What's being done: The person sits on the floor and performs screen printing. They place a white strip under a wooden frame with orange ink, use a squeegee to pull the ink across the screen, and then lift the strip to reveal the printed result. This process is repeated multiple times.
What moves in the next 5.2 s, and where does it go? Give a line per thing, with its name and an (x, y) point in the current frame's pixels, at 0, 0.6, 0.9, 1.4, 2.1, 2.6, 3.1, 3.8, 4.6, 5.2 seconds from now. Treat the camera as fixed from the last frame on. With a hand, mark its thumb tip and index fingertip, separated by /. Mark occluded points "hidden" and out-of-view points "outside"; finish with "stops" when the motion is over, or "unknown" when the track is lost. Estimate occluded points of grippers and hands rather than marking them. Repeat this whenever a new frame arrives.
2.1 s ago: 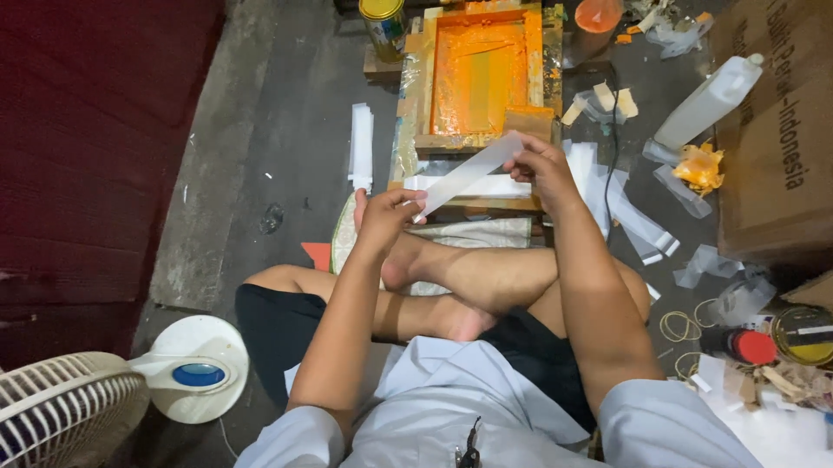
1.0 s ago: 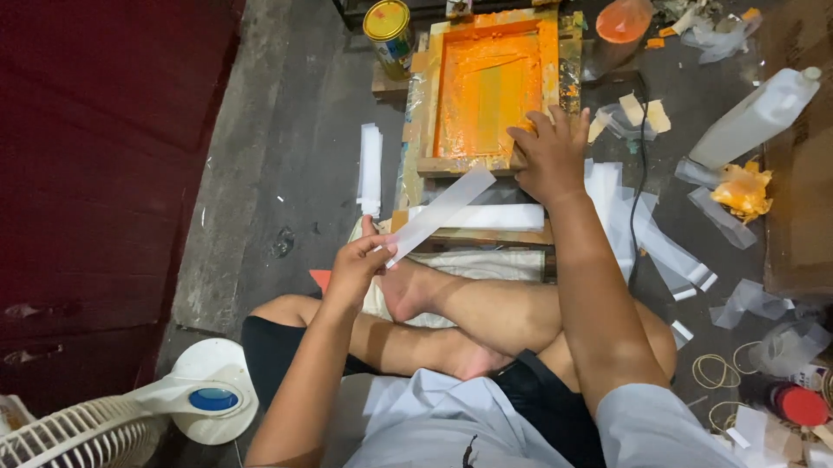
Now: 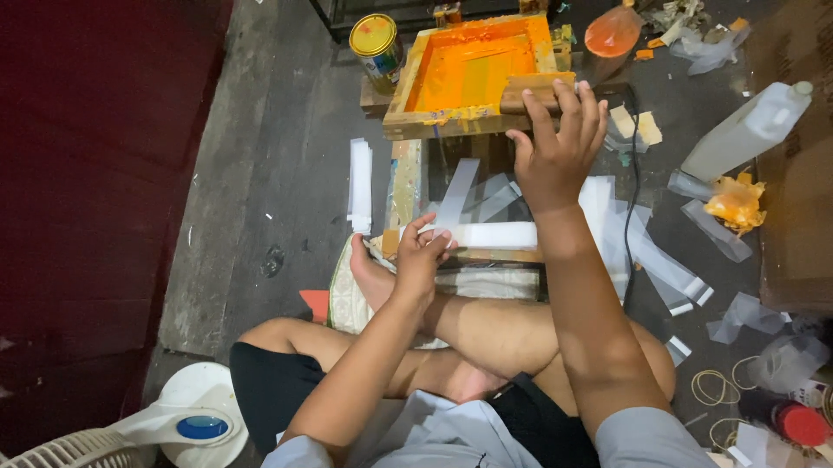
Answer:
wooden screen frame with orange ink: (471, 75) (479, 72) (477, 70) (475, 72) (478, 70) (479, 70) (477, 72) (480, 71) (482, 83) (486, 115)
wooden squeegee: (536, 94) (540, 92) (540, 90) (539, 90) (538, 89) (540, 89) (539, 88) (541, 88) (536, 112) (526, 166)
translucent white strip: (456, 198) (470, 167) (484, 172) (484, 172) (486, 166) (479, 157) (484, 152) (485, 149) (485, 166) hidden
left hand: (445, 232)/(433, 215) (478, 205)/(467, 185) (489, 221)/(478, 196) (486, 227)/(470, 200) (509, 224)/(492, 199) (503, 201)/(483, 176) (504, 205)/(493, 172) (503, 207)/(490, 173) (521, 248)/(513, 221) (446, 244)/(424, 210)
right hand: (515, 125)/(526, 97) (516, 125)/(533, 93) (517, 122)/(533, 92) (516, 121)/(532, 92) (515, 121)/(531, 93) (516, 122)/(531, 92) (517, 121)/(532, 91) (517, 121)/(532, 92) (515, 145)/(523, 112) (515, 195)/(507, 149)

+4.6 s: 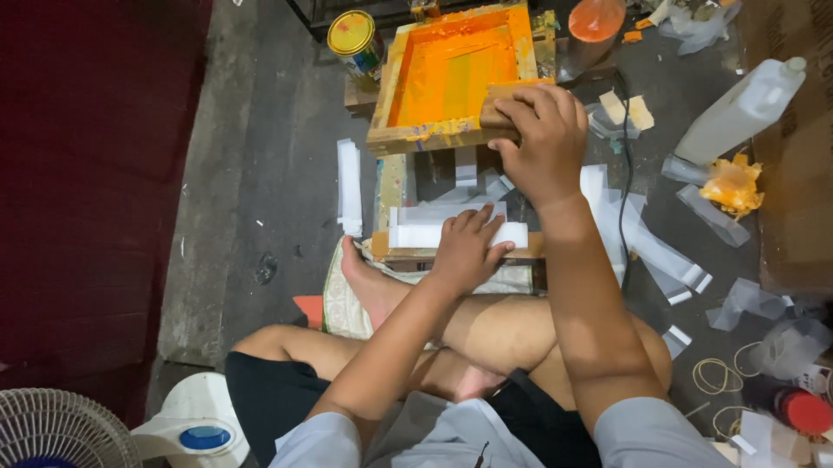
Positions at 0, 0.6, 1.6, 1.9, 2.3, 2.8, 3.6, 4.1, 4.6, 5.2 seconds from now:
wooden screen frame with orange ink: (456, 78) (465, 109) (464, 110) (458, 104) (460, 101) (455, 101) stops
wooden squeegee: (514, 105) (510, 160) (519, 165) (492, 152) (465, 92) (460, 113) (451, 78) (455, 123) (445, 120) (458, 110)
left hand: (509, 244)/(501, 217) (434, 244)/(409, 211) (436, 228)/(416, 179) (435, 228)/(414, 178) (433, 223)/(415, 176) (433, 224)/(414, 178) (428, 220)/(413, 177) stops
right hand: (496, 140)/(500, 106) (502, 190)/(491, 143) (513, 180)/(503, 157) (499, 166)/(479, 147) (452, 103)/(451, 95) (466, 126)/(449, 107) (460, 92)/(445, 91) (463, 144)/(451, 131) (445, 127)/(444, 123) (469, 127)/(456, 111)

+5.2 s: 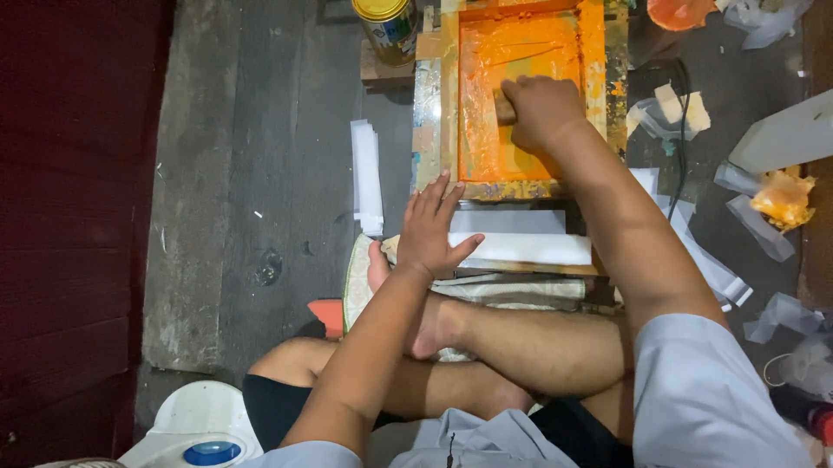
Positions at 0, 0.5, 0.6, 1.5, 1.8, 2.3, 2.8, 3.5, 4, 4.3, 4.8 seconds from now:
wooden squeegee: (517, 105) (513, 141) (516, 120) (518, 172) (512, 124) (517, 94) (519, 166) (513, 122) (509, 119) (515, 102) (571, 187)
right hand: (528, 127)/(512, 106) (526, 154)/(509, 147) (518, 136)/(510, 126) (530, 182)/(529, 173) (517, 135)/(495, 132) (517, 114)/(500, 76) (516, 176)/(515, 178) (507, 141)/(496, 122) (498, 133)/(502, 130) (508, 122)/(503, 104) (589, 210)/(573, 176)

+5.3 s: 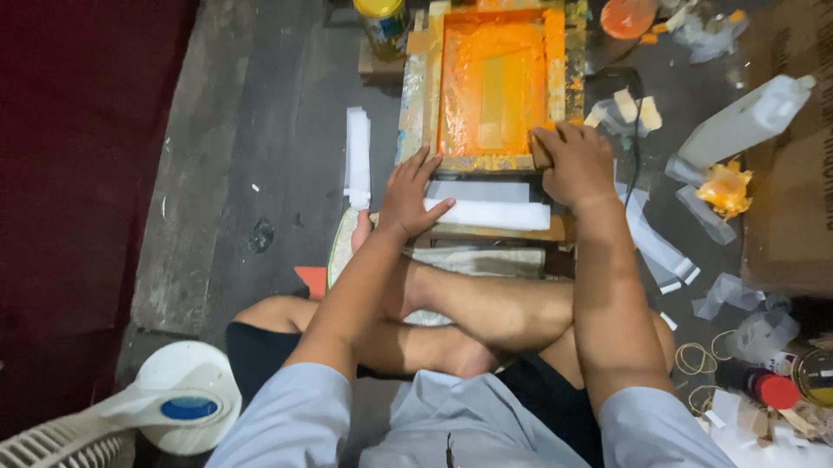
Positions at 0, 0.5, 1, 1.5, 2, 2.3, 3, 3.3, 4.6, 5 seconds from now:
wooden screen frame with orange ink: (495, 86) (498, 91) (497, 92) (505, 65) (500, 60) (499, 61) (495, 86) stops
wooden squeegee: (551, 148) (549, 147) (552, 142) (571, 94) (572, 82) (571, 87) (547, 139) (544, 144) (551, 134) (551, 134)
translucent white strip: hidden hidden hidden (507, 148) (495, 138) (495, 153) (492, 198) (481, 220) (477, 183) (516, 192)
left hand: (456, 200)/(441, 154) (452, 199)/(440, 154) (449, 207)/(438, 196) (447, 173)/(437, 180) (480, 170)/(487, 149) (476, 192)/(483, 181) (453, 218)/(466, 210) (426, 220)/(438, 217) (489, 176)/(480, 140) (534, 176)/(529, 144)
right hand: (550, 172)/(538, 132) (534, 175)/(534, 128) (535, 168)/(534, 127) (546, 130)/(562, 101) (546, 110)/(577, 81) (546, 121)/(577, 86) (530, 172)/(535, 124) (529, 175)/(531, 129) (533, 180)/(525, 169) (535, 184)/(530, 178)

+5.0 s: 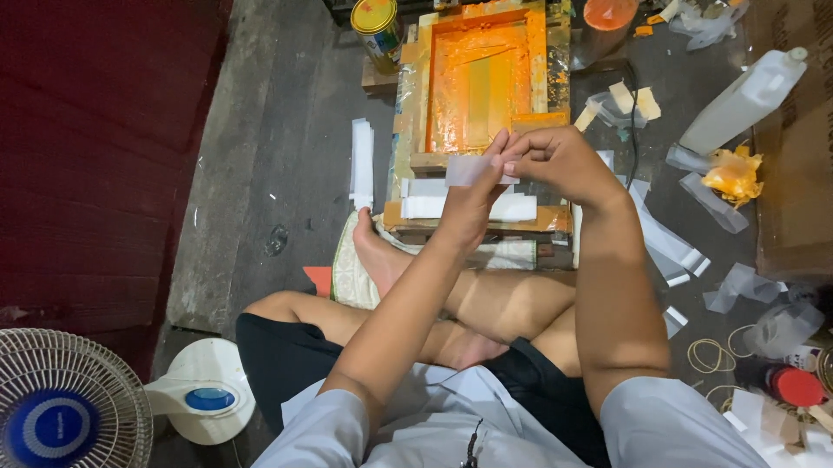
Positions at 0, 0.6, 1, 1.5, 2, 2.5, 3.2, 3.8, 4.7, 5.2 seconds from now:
translucent white strip: (476, 170) (486, 164) (512, 160) (515, 140) (517, 137) (508, 156) (477, 161) (388, 210) (314, 167) (322, 156)
left hand: (499, 157)/(500, 131) (466, 153)/(476, 132) (444, 150)/(457, 133) (431, 148)/(451, 128) (429, 148)/(447, 126) (453, 156)/(464, 135) (399, 172)/(413, 147) (353, 221)/(360, 214) (328, 211)/(322, 207) (336, 203)/(338, 194)
right hand: (500, 165)/(495, 160) (548, 162)/(545, 153) (583, 155)/(582, 147) (602, 115)/(578, 107) (551, 153)/(498, 93) (470, 162)/(472, 104) (503, 139)/(511, 89) (441, 181)/(432, 171) (325, 125)/(325, 125) (332, 113)/(324, 116)

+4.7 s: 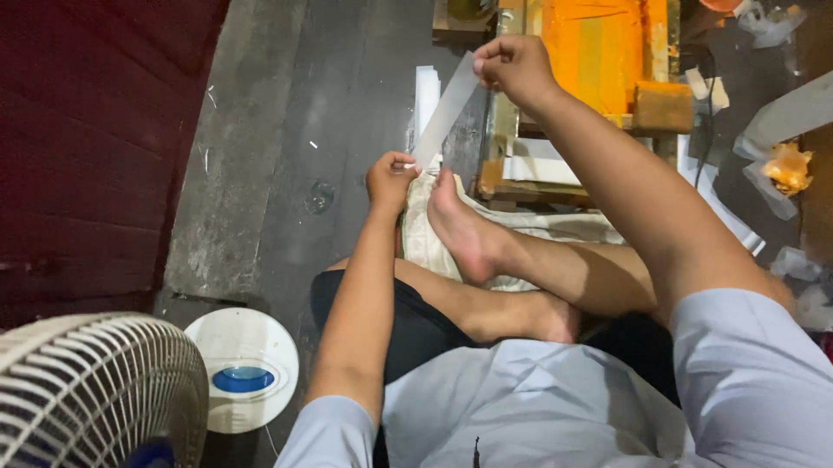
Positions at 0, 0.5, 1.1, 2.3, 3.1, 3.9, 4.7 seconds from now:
translucent white strip: (445, 112) (419, 107) (421, 111) (420, 116) (418, 114) (446, 100) (479, 117)
stack of white strips: (426, 101) (426, 101) (426, 101) (423, 122) (419, 118) (444, 106) (477, 123)
left hand: (418, 168)/(412, 164) (410, 161)/(411, 152) (422, 162)/(417, 149) (444, 158)/(442, 146) (441, 156)/(434, 136) (466, 159)/(459, 121) (533, 161)/(514, 146)
right hand: (475, 61)/(475, 62) (427, 55)/(417, 57) (430, 66)/(419, 66) (402, 91)/(416, 64) (398, 84)/(406, 48) (514, 138)/(516, 95) (673, 146)/(664, 146)

